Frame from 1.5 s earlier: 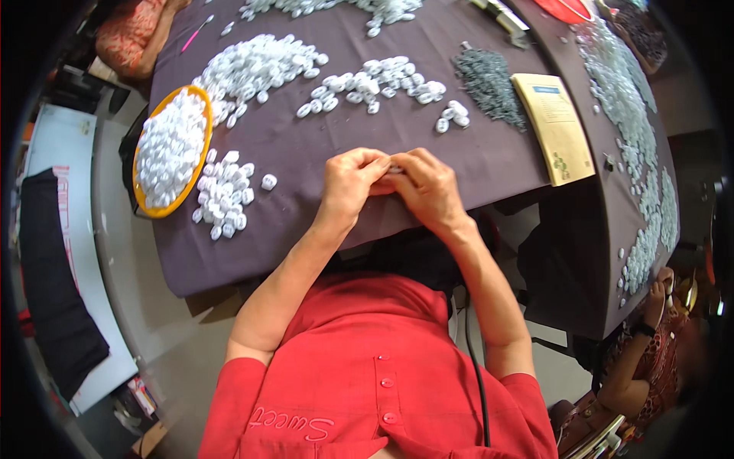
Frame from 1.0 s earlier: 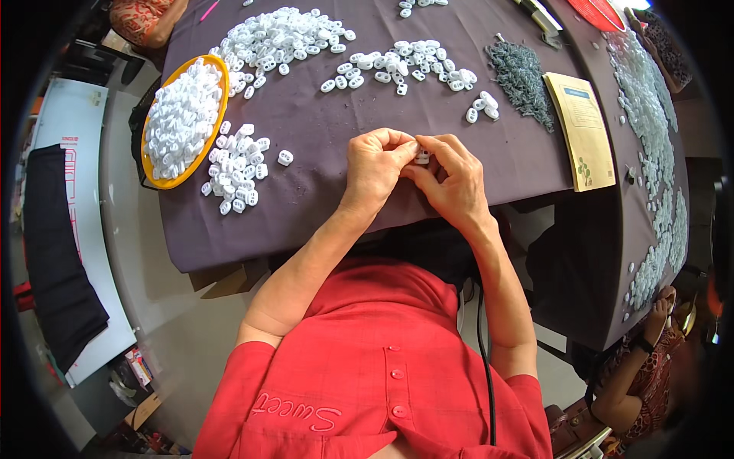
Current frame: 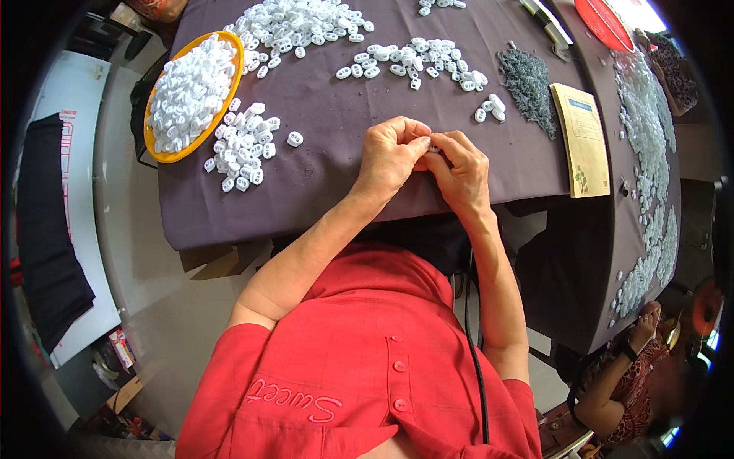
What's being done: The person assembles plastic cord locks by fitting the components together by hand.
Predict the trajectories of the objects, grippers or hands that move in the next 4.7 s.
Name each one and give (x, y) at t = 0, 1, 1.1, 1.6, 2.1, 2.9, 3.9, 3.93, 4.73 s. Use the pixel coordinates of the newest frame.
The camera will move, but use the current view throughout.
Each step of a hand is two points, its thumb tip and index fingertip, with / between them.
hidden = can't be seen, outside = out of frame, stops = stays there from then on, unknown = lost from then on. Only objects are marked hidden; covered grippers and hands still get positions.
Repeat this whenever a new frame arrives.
right hand: (429, 152)/(431, 136) (432, 150)/(433, 131) (433, 155)/(436, 131) (436, 150)/(446, 124) (434, 148)/(448, 126) (432, 155)/(444, 126) (430, 152)/(434, 135) stops

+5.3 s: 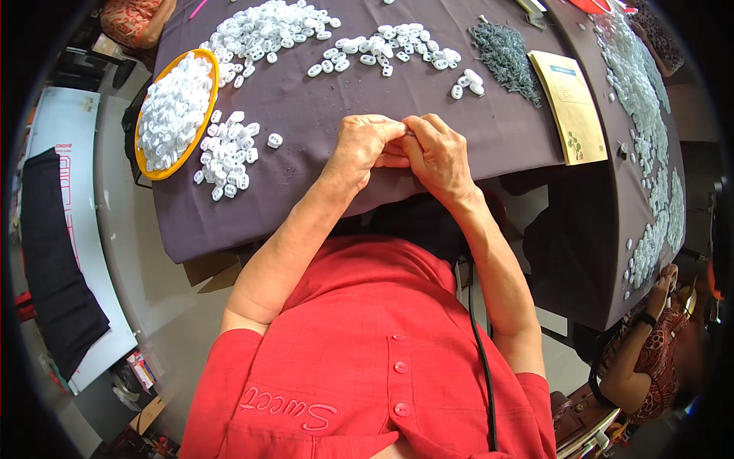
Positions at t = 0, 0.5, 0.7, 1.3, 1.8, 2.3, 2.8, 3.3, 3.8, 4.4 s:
white oval cord lock shell: (456, 92) (456, 92) (456, 92) (456, 92) (456, 92) (456, 92) (456, 92) (456, 90) (440, 100) (413, 125)
left hand: (402, 124)/(408, 132) (406, 123)/(412, 133) (408, 124)/(415, 134) (410, 137)/(414, 144) (405, 133)/(411, 137) stops
right hand: (409, 134)/(406, 124) (413, 138)/(409, 121) (416, 130)/(410, 121) (424, 121)/(420, 111) (424, 121)/(420, 113) (424, 122)/(419, 114) (422, 123)/(417, 116) (456, 96)/(466, 101) (442, 102)/(444, 99) (425, 123)/(421, 117)

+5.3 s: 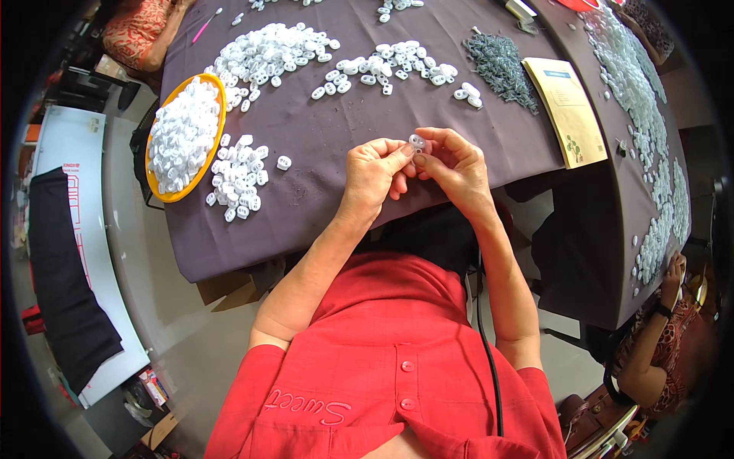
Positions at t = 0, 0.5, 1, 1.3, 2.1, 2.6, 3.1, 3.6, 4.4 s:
white oval cord lock shell: (416, 142) (419, 150) (419, 149) (418, 149) (415, 155) (414, 157) (410, 160) (404, 163) hidden
left hand: (410, 144)/(416, 152) (410, 139)/(416, 153) (407, 138)/(417, 150) (407, 140)/(416, 149) (407, 145)/(415, 158) (407, 148)/(415, 161) (405, 150)/(412, 165) (394, 154)/(400, 165) (361, 153)/(362, 150)
right hand: (419, 153)/(416, 133) (417, 157)/(413, 139) (413, 159)/(409, 138) (413, 159)/(410, 138) (415, 163)/(414, 144) (418, 162)/(412, 146) (413, 163)/(412, 149) (418, 165)/(412, 147) (411, 150)/(412, 142)

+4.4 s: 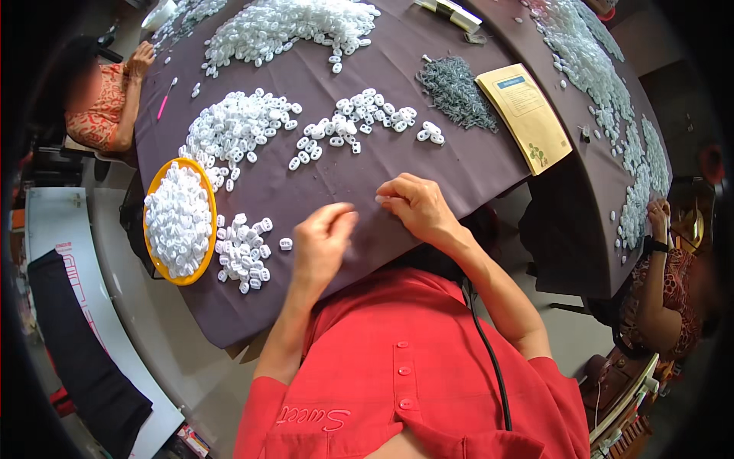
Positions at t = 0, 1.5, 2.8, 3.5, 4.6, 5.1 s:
left hand: (346, 214)/(346, 209) (394, 168)/(391, 172) (374, 182)/(368, 179) (373, 184)/(377, 185) (371, 180)/(377, 184) (377, 183)/(382, 185)
right hand: (388, 199)/(387, 191) (424, 163)/(424, 161) (394, 176)/(390, 173) (383, 178)/(381, 173) (387, 189)/(383, 171) (387, 187)/(382, 169)

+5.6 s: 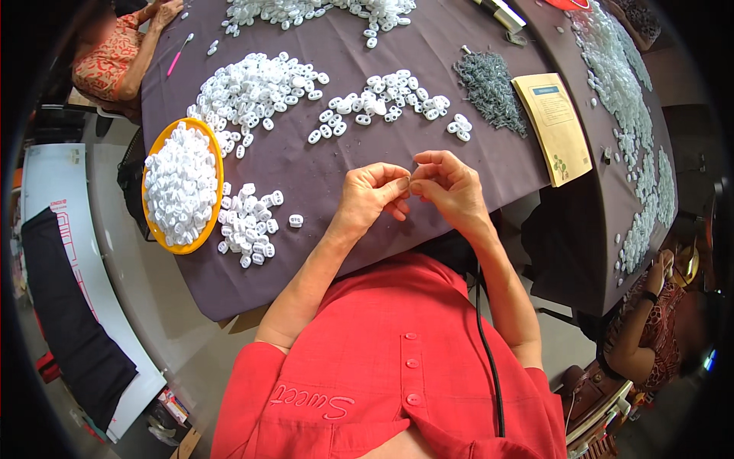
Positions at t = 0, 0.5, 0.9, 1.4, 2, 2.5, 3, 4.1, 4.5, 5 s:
white oval cord lock shell: (463, 135) (464, 133) (449, 152) (430, 163) (426, 168) (422, 163) (414, 169) stops
small gray cord lock plunger: (409, 179) (407, 174) (409, 171) (413, 163) (414, 168) (417, 168) hidden hidden hidden hidden
left hand: (404, 177)/(407, 174) (401, 173)/(402, 174) (405, 169)/(405, 165) (406, 159)/(408, 155) (409, 165)/(411, 160) (413, 170)/(413, 161) (413, 171)/(415, 159) (406, 164)/(410, 159) stops
right hand: (420, 181)/(420, 164) (462, 136)/(472, 133) (451, 155)/(451, 144) (433, 163)/(426, 148) (428, 168)/(424, 153) (433, 167)/(429, 151) (423, 171)/(417, 156) (415, 179)/(413, 155) (412, 181)/(409, 158) (413, 179)/(408, 160)

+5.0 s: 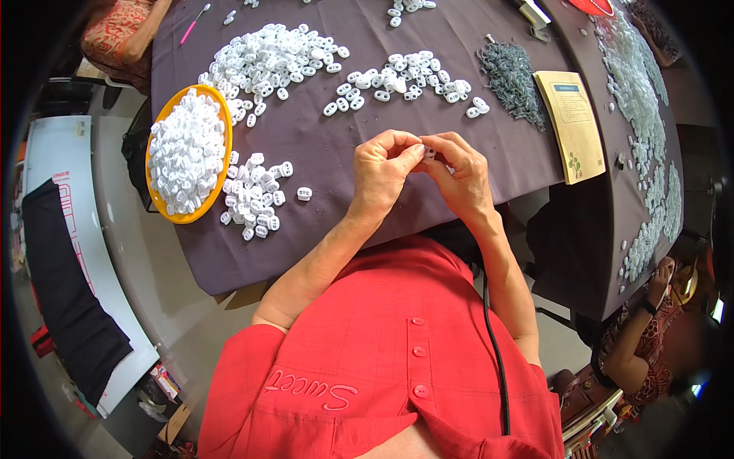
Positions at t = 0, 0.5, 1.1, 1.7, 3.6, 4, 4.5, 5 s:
white oval cord lock shell: (429, 153) (412, 164) (407, 165) hidden hidden hidden hidden hidden
left hand: (418, 144)/(423, 144) (404, 156)/(405, 155) (399, 159)/(400, 158) (328, 165)/(328, 164) unknown
right hand: (428, 160)/(424, 140) (410, 171)/(408, 155) (406, 169)/(403, 157) (413, 185)/(409, 162) unknown

